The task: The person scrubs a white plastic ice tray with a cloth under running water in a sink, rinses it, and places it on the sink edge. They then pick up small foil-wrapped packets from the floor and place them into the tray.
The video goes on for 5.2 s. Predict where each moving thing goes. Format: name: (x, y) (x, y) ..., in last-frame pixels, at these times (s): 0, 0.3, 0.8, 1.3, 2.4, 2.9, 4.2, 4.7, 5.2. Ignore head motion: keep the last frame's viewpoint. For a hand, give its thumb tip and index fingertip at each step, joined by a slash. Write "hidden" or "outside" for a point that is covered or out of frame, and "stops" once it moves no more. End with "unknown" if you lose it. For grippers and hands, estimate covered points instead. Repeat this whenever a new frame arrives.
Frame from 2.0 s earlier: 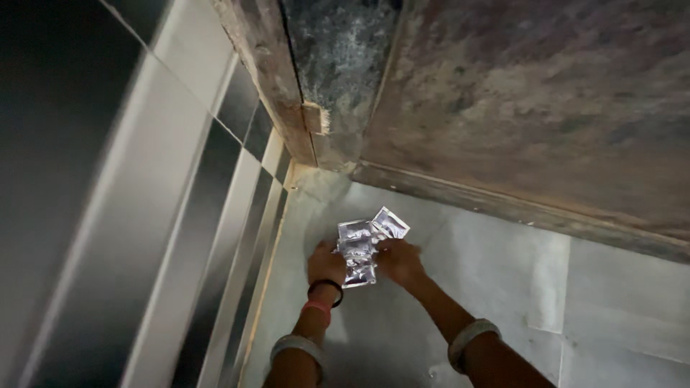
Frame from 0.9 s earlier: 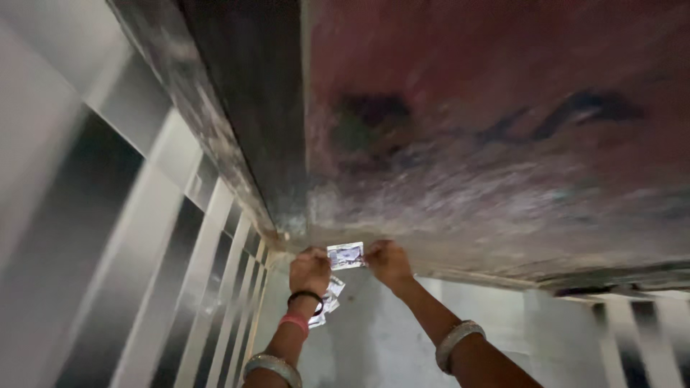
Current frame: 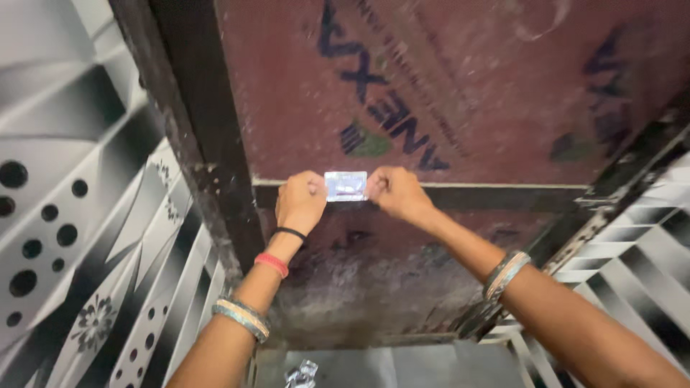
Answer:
small silver-purple foil packet: (346, 185) (407, 110) (593, 72) outside hidden hidden hidden hidden hidden
left hand: (321, 187)/(321, 184) (382, 111)/(380, 106) (561, 68)/(556, 63) outside unknown
right hand: (370, 191)/(372, 188) (436, 119)/(443, 117) (646, 93)/(653, 97) outside unknown

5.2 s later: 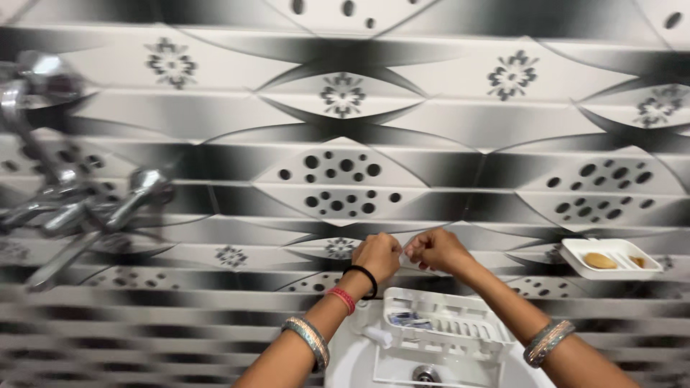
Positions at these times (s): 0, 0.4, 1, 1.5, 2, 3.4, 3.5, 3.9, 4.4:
left hand: (395, 256)/(400, 253) (315, 247)/(319, 244) outside outside unknown
right hand: (411, 256)/(409, 256) (327, 246)/(330, 248) (6, 358)/(21, 354) outside unknown

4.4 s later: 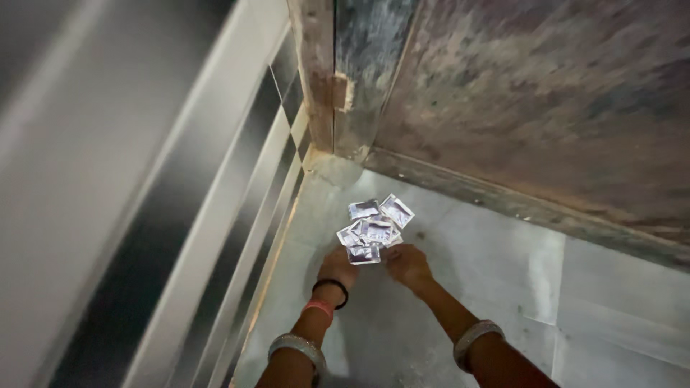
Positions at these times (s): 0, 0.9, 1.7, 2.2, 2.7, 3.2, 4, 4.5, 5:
small silver-purple foil packet: (363, 254) (365, 269) (548, 299) outside hidden hidden hidden hidden hidden
left hand: (351, 259)/(350, 254) (347, 281)/(347, 264) (493, 291)/(492, 288) outside unknown
right hand: (389, 260)/(389, 261) (388, 275)/(388, 275) (603, 314)/(590, 294) outside unknown

